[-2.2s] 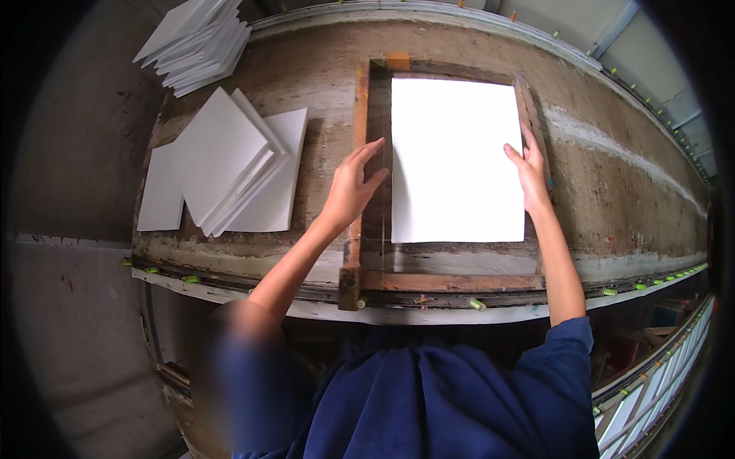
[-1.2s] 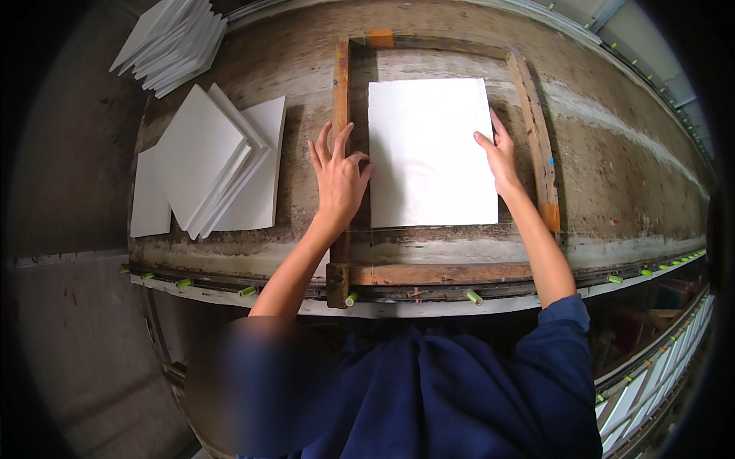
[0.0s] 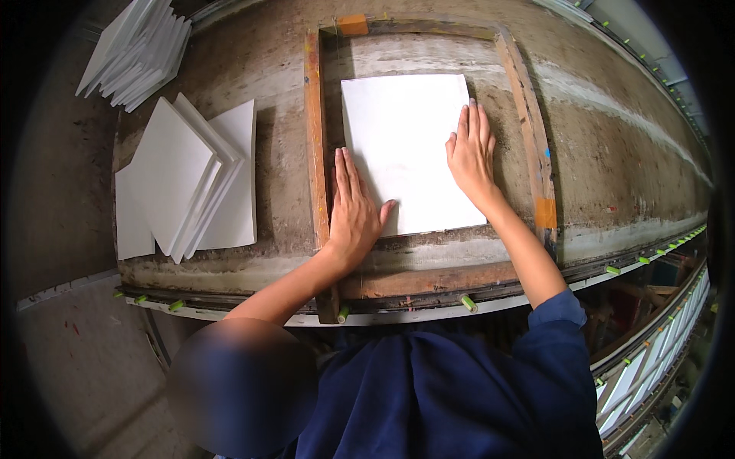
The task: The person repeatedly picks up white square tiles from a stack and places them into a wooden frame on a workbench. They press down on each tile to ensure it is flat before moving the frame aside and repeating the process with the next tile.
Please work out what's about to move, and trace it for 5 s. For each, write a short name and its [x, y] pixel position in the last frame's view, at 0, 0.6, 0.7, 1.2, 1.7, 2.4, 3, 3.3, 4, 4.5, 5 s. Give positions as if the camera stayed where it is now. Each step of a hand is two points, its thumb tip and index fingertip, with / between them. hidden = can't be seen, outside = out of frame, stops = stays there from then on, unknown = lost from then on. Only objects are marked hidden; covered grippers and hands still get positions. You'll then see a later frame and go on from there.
wooden frame: [427, 147] [427, 147] [427, 147] [427, 147] [429, 145] [547, 130] [565, 155] [579, 160] [580, 164] [592, 159] [592, 159]
left hand: [396, 200]/[349, 171] [408, 86]/[381, 56] [408, 80]/[378, 53] [430, 200]/[418, 153] [328, 172]/[297, 134] [463, 135]/[452, 79] [486, 156]/[474, 113] [514, 164]/[498, 126] [515, 172]/[513, 133] [462, 169]/[423, 128] [183, 240]/[161, 241]
right hand: [451, 135]/[467, 107] [412, 67]/[420, 41] [413, 62]/[426, 37] [426, 181]/[430, 146] [519, 150]/[542, 114] [602, 148]/[624, 123] [603, 161]/[619, 138] [616, 161]/[628, 140] [616, 166]/[623, 145] [568, 137]/[575, 99] [239, 160]/[225, 130]

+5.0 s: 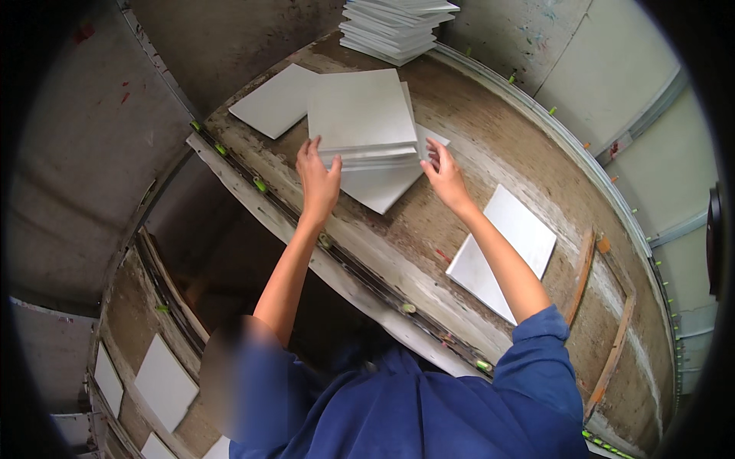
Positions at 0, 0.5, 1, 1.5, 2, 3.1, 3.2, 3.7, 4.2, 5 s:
white tile: [361, 110] [360, 103] [546, 180] [608, 333] [582, 327] [572, 328] [572, 327] [573, 329] [581, 331] [581, 331]
left hand: [335, 156]/[315, 136] [325, 152]/[314, 138] [490, 195]/[472, 149] [584, 323]/[595, 300] [559, 306]/[559, 301] [554, 310]/[556, 305] unknown
right hand: [422, 160]/[430, 136] [417, 124]/[429, 112] [578, 262]/[597, 234] [616, 351]/[625, 339] [596, 337]/[604, 324] [585, 333]/[595, 325] [584, 334]/[594, 326] [581, 338]/[594, 330] [582, 324]/[598, 312] [584, 332]/[598, 324]

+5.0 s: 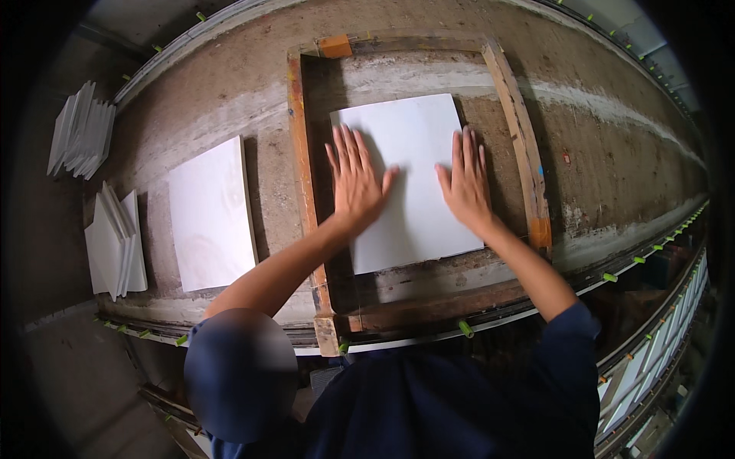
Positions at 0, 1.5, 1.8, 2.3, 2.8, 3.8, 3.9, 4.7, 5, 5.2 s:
wooden frame: [419, 172] [530, 147] [555, 145] [559, 163] [574, 176] [573, 137] stops
left hand: [396, 168]/[356, 131] [437, 141]/[429, 97] [481, 145]/[479, 107] [491, 164]/[499, 133] [517, 181]/[524, 154] [208, 316]/[201, 301] [205, 319]/[197, 303] [127, 291]/[120, 293] [120, 277]/[118, 279] [110, 275]/[111, 269]
right hand: [435, 167]/[458, 134] [587, 142]/[598, 118] [597, 150]/[604, 124] [598, 168]/[606, 145] [610, 180]/[616, 159] [262, 286]/[245, 278] [250, 288]/[235, 280] [132, 231]/[129, 218] [128, 217]/[134, 194] [118, 214]/[123, 191]

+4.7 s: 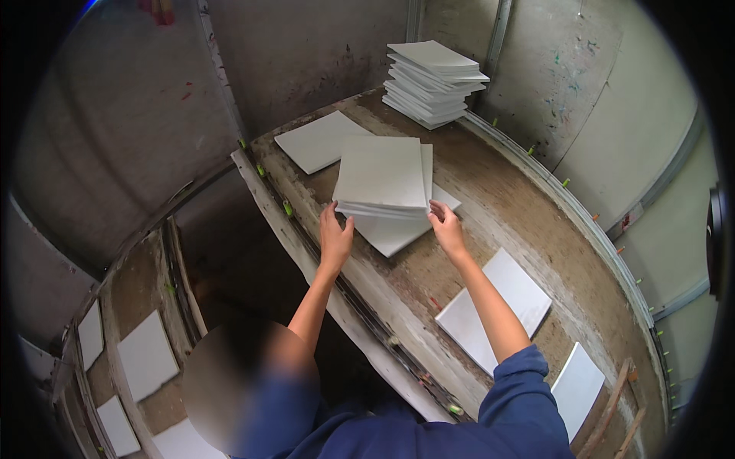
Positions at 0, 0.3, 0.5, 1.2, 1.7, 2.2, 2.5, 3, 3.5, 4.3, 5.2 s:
white tile: [381, 172] [375, 168] [392, 168] [604, 380] [620, 443] [616, 448] [608, 443] [601, 441] stops
left hand: [349, 217]/[333, 203] [346, 196]/[331, 189] [359, 188]/[350, 181] [577, 362]/[574, 346] [601, 429]/[620, 401] [586, 439]/[600, 428] [589, 433]/[597, 424] [589, 433]/[589, 428] [584, 436]/[587, 431] [582, 436]/[583, 432] [612, 408]/[619, 385]
right hand: [427, 215]/[431, 203] [422, 197]/[439, 195] [438, 193]/[451, 187] [596, 415]/[607, 394] [613, 453]/[623, 444] outside/[626, 453] [609, 452]/[617, 443] [604, 448]/[611, 438] [600, 446]/[612, 438] [595, 446]/[606, 440] [614, 407]/[623, 397]

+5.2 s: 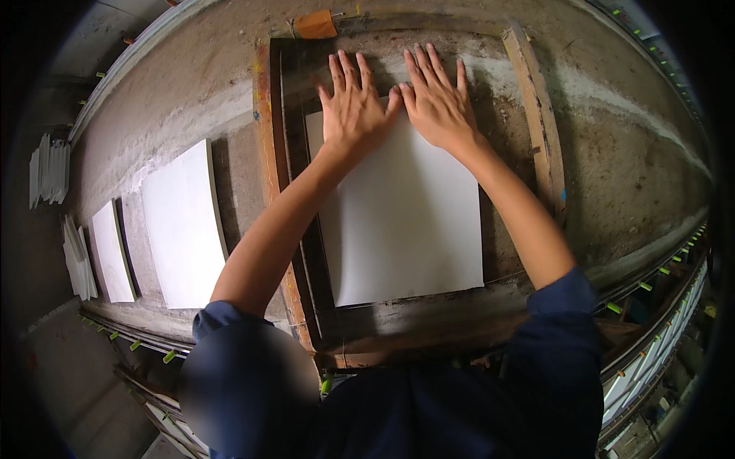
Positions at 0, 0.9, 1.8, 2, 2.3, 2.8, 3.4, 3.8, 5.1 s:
wooden frame: [413, 178] [413, 178] [567, 169] [589, 168] [588, 170] [599, 191] [602, 176] stops
left hand: [401, 92]/[355, 53] [404, 246]/[395, 196] [448, 159]/[494, 105] [508, 155]/[532, 124] [503, 162]/[519, 141] [513, 190]/[527, 176] [554, 218]/[554, 201] [360, 339]/[353, 321] [153, 339]/[143, 333]
right hand: [405, 85]/[415, 52] [411, 216]/[407, 178] [617, 174]/[637, 141] [621, 173]/[636, 146] [615, 178]/[631, 149] [625, 190]/[623, 166] [630, 199]/[633, 176] [504, 321]/[497, 308] [169, 346]/[157, 325]

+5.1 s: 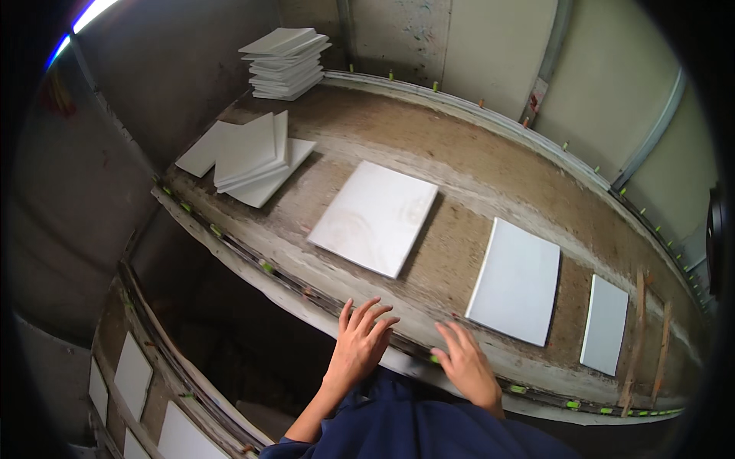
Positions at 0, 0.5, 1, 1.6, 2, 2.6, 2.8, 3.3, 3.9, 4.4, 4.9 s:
white tile: [246, 148] [246, 148] [246, 148] [246, 149] [249, 101] [444, 279] [498, 332] [545, 349] [583, 325] [635, 353] [652, 350]
left hand: [390, 331]/[396, 317] [351, 321]/[352, 300] [226, 210]/[208, 188] [233, 184]/[218, 164] [218, 162]/[201, 133] [373, 304]/[378, 259] [428, 339]/[437, 299] [484, 353]/[499, 320] [526, 364]/[542, 322] [597, 386]/[614, 357] [630, 359]/[634, 349]
right hand: [437, 351]/[444, 323] [361, 343]/[366, 313] [324, 235]/[336, 197] [275, 162]/[286, 145] [280, 119]/[309, 108] [472, 338]/[490, 334] [514, 382]/[521, 380] [551, 393]/[554, 390] [601, 355]/[603, 348] [640, 373]/[643, 365] [661, 368]/[663, 362]

